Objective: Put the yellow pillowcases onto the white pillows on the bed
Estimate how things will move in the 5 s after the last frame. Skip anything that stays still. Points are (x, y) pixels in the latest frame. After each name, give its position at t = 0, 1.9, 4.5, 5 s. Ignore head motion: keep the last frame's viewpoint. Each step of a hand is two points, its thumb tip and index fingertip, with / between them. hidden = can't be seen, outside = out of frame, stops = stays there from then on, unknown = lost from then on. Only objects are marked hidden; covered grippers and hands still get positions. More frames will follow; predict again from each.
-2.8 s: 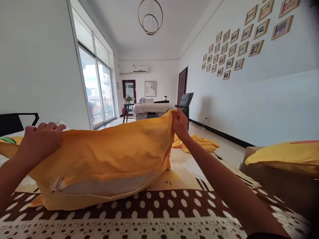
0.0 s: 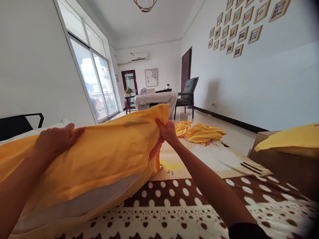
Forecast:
yellow pillowcase with carrot print: (95, 159) (102, 154) (98, 157) (92, 159)
white pillow: (82, 204) (122, 183) (110, 178) (106, 180)
right hand: (157, 119)/(161, 128) (163, 167)/(164, 164) (158, 162)/(160, 166) (141, 179)/(139, 172)

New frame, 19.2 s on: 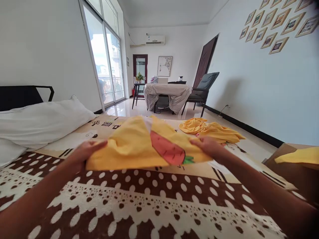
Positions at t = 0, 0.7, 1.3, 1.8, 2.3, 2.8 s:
yellow pillowcase with carrot print: (145, 145) (144, 163) (141, 166) (142, 164) (141, 167) (141, 167)
white pillow: (148, 125) (150, 141) (149, 141) (149, 142) (149, 143) (148, 144)
left hand: (110, 141)/(109, 148) (121, 194)/(123, 187) (120, 225)/(126, 211) (141, 194)/(144, 187) (145, 208)/(146, 208) (145, 206)/(150, 202)
right hand: (187, 142)/(194, 148) (189, 188)/(187, 189) (186, 206)/(182, 193) (163, 189)/(158, 184) (159, 199)/(154, 195) (162, 204)/(158, 202)

